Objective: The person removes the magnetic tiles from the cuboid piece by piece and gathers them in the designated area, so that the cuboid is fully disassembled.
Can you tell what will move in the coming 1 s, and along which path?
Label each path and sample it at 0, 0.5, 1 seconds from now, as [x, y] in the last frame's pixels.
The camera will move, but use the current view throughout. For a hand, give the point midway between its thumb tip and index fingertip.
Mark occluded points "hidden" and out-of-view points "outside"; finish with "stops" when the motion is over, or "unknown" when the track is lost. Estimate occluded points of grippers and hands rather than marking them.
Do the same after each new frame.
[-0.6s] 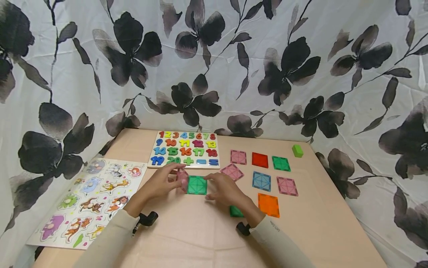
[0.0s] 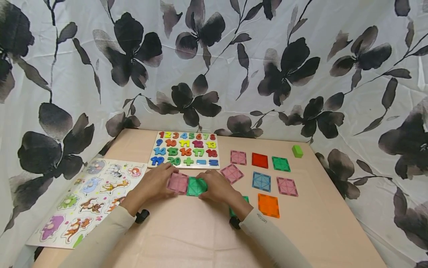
pink square magnetic tile: [178, 182] [187, 183] [199, 189]
green square magnetic tile: [197, 186] [217, 185] [262, 191]
left hand: [176, 184] [185, 183] [196, 190]
right hand: [195, 189] [217, 188] [260, 195]

